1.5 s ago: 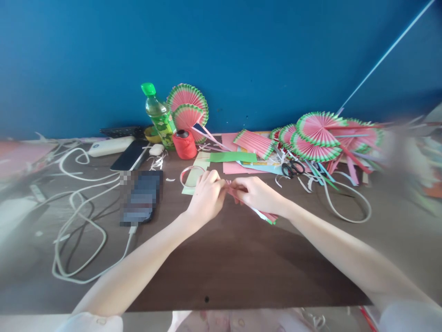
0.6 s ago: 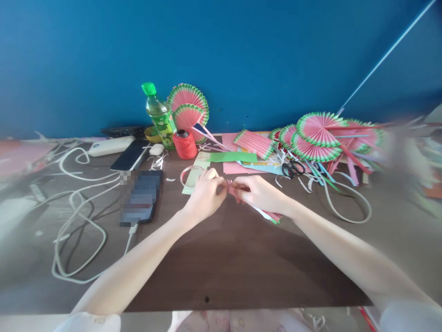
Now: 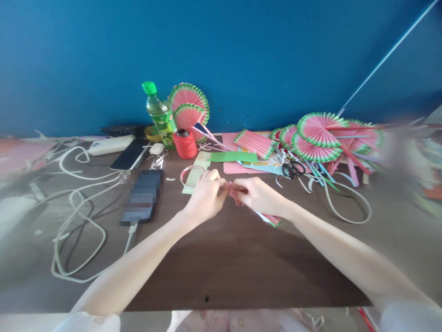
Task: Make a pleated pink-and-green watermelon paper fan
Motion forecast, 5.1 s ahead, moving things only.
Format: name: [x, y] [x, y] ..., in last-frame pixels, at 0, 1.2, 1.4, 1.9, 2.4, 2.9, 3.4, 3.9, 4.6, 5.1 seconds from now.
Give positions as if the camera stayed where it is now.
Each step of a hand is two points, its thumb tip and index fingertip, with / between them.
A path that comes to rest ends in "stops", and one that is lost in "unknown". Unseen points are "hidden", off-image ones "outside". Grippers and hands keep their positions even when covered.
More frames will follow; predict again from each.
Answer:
pleated pink paper with green edge: [253, 207] [255, 211] [255, 211] [254, 210] [254, 209] [252, 199] [252, 194] [251, 197] [246, 201] [238, 211]
white tape backing strip: hidden hidden hidden hidden hidden [220, 183] [187, 172] [158, 163] stops
left hand: [227, 188]/[226, 195] [228, 188]/[227, 193] [227, 190]/[227, 193] [227, 190]/[227, 195] [227, 193]/[228, 198] [216, 182]/[216, 189] [192, 169]/[191, 173] [212, 171]/[215, 173] [228, 194]/[225, 198] [236, 209]/[230, 218]
right hand: [233, 193]/[237, 202] [238, 193]/[238, 202] [237, 193]/[238, 202] [236, 193]/[236, 202] [233, 194]/[238, 204] [234, 192]/[240, 201] [231, 186]/[238, 194] [235, 193]/[237, 198] [235, 200]/[233, 206] [236, 215]/[237, 204]

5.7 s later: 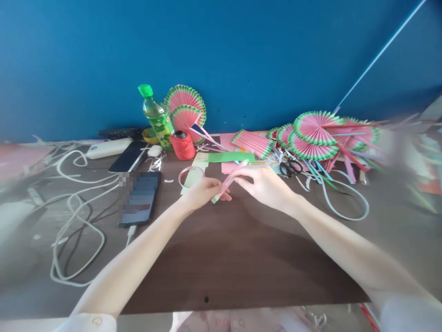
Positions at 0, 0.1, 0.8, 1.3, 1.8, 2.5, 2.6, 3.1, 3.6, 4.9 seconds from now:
pleated pink paper with green edge: [229, 182] [228, 183] [228, 176] [228, 176] [226, 176] [231, 177] [230, 179] [222, 186] [220, 182] [214, 178]
pleated pink paper with green borders: [251, 144] [251, 144] [251, 144] [251, 144] [251, 144] [251, 144] [251, 144] [251, 144] [251, 144] [244, 112]
white tape backing strip: hidden hidden [227, 169] [227, 169] [224, 170] [245, 157] [253, 155] [285, 151] [275, 156] hidden
left hand: [229, 187]/[230, 194] [232, 185]/[232, 194] [233, 183]/[237, 190] [233, 183]/[237, 190] [232, 183]/[236, 189] [230, 183]/[234, 188] [227, 184]/[230, 189] [220, 192]/[221, 195] [223, 195]/[230, 181] [219, 176]/[219, 179]
right hand: [238, 179]/[231, 183] [235, 181]/[227, 187] [234, 179]/[229, 187] [234, 179]/[231, 189] [234, 180]/[226, 184] [254, 156]/[249, 157] [262, 150]/[257, 152] [293, 148]/[285, 152] [281, 155]/[276, 161] [253, 114]/[252, 110]

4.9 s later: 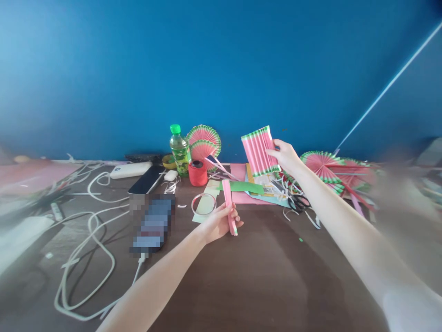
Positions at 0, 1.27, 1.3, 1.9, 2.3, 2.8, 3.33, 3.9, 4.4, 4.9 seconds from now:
pleated pink paper with green edge: [229, 207] [225, 193] [224, 193] [227, 197] [228, 198] [230, 205] [234, 206] stops
pleated pink paper with green borders: [260, 152] [250, 203] [250, 203] [249, 210] [260, 202] [263, 206] [259, 209] [260, 212] stops
left hand: [235, 206]/[234, 208] [238, 195]/[237, 198] [238, 195]/[237, 199] [243, 202]/[240, 199] [237, 195]/[232, 206] [238, 199]/[236, 210] [241, 201]/[237, 215] [244, 204]/[246, 211] [242, 206]/[246, 201] [243, 206]/[248, 211]
right hand: [266, 151]/[264, 147] [250, 199]/[244, 188] [250, 199]/[244, 187] [241, 204]/[236, 197] [249, 195]/[249, 194] [247, 197]/[249, 201] [244, 202]/[248, 205] [244, 203]/[250, 212] [243, 203]/[250, 214] [242, 205]/[245, 204]

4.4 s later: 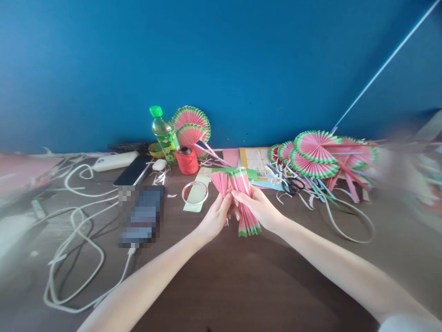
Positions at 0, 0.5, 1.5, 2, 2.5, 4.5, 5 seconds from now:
pleated pink paper with green edge: [224, 192] [225, 193] [225, 200] stops
left hand: [232, 193]/[237, 188] [232, 193]/[239, 198] [234, 194]/[237, 208] [236, 197]/[235, 211] [236, 200]/[234, 213] [237, 208]/[229, 204] [237, 208]/[227, 206]
right hand: [231, 191]/[239, 201] [230, 193]/[233, 192] [233, 190]/[234, 189] [233, 193]/[233, 191] [233, 196]/[231, 190] [236, 208]/[228, 185] [238, 207]/[227, 188]

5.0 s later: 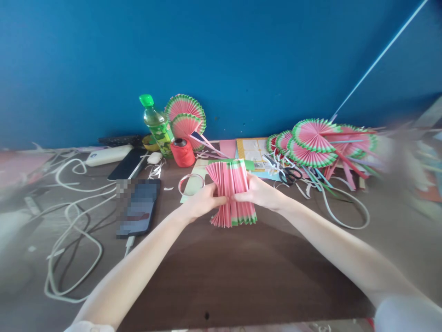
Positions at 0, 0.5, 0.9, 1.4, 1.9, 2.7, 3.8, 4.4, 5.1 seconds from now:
left hand: [232, 199]/[223, 197] [235, 200]/[232, 190] [234, 195]/[231, 181] [236, 196]/[235, 184] [240, 204]/[242, 189] [238, 196]/[238, 185] [228, 188]/[227, 181] [231, 191]/[231, 183] [236, 195]/[237, 197]
right hand: [233, 198]/[222, 179] [232, 197]/[222, 180] [229, 182]/[221, 180] [230, 182]/[221, 183] [227, 185]/[217, 191] [226, 183]/[224, 184] [233, 183]/[228, 177] [228, 187]/[234, 182] [227, 192]/[229, 189]

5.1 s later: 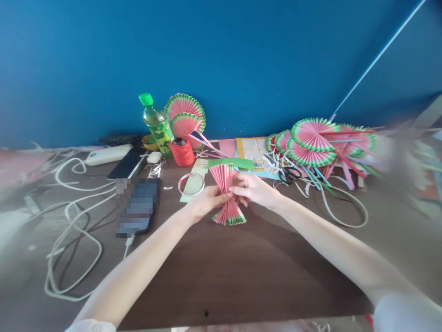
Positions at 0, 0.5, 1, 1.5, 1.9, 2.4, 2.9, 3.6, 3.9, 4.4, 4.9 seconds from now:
pleated pink paper with green edge: [222, 194] [225, 196] [231, 206] [233, 199] [230, 199] [232, 196] [231, 194] [229, 202] [245, 201] [228, 209] [228, 209]
pleated pink paper with green borders: [232, 194] [233, 196] [237, 206] [235, 199] [233, 199] [234, 196] [233, 194] [231, 202] [252, 201] [246, 215] [246, 215]
left hand: [235, 194]/[236, 196] [236, 193]/[239, 199] [243, 203]/[238, 212] [241, 200]/[241, 202] [239, 196]/[238, 206] [239, 193]/[234, 206] [236, 195]/[232, 207] [236, 194]/[237, 205] [224, 193]/[229, 187] [214, 188]/[222, 192] [211, 188]/[213, 191]
right hand: [226, 191]/[228, 188] [229, 189]/[232, 192] [236, 199]/[226, 195] [230, 191]/[233, 195] [235, 184]/[232, 189] [234, 181]/[239, 186] [239, 174]/[237, 186] [236, 173]/[239, 187] [244, 170]/[247, 178] [211, 164]/[206, 165] [183, 165]/[185, 166]

